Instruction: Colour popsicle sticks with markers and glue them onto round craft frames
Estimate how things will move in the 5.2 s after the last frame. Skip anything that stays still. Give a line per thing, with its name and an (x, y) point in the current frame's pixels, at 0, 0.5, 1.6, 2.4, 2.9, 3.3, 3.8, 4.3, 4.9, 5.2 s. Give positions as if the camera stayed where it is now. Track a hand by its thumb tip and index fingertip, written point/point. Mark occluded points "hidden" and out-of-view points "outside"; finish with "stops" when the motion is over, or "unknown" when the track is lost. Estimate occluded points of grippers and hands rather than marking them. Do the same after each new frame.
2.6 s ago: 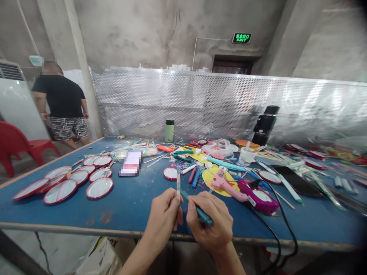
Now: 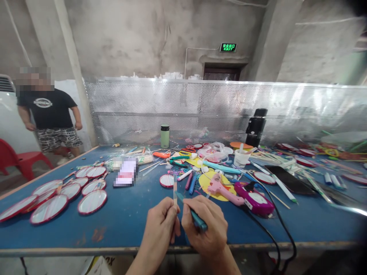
teal marker: (192, 213) (189, 212) (195, 214) (194, 213) (194, 214) (193, 215) (208, 215) (209, 219) (201, 182) (197, 183)
right hand: (187, 205)/(183, 206) (185, 207)/(180, 206) (189, 205)/(185, 206) (189, 205)/(185, 207) (188, 207)/(184, 208) (188, 208)/(184, 208) (202, 213)/(196, 205) (212, 224)/(200, 207) (195, 177)/(192, 175) (190, 180)/(187, 179)

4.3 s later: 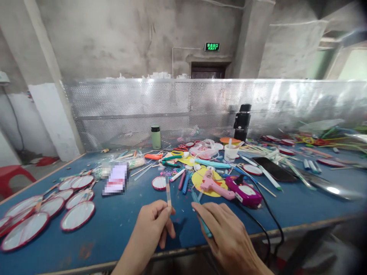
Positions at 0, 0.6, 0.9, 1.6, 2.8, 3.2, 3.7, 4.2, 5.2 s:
teal marker: (201, 218) (191, 181) (188, 182) (189, 178) (187, 182) (189, 182) (189, 182) (194, 179) (198, 178)
left hand: (175, 204)/(175, 216) (171, 205)/(171, 215) (170, 205)/(171, 215) (169, 206)/(170, 216) stops
right hand: (205, 222)/(193, 207) (185, 176)/(182, 175) (181, 180)/(178, 179) (182, 176)/(180, 177) (181, 181)/(178, 182) (181, 180)/(179, 181) (183, 179)/(180, 181) (187, 176)/(185, 178) (191, 175)/(187, 173)

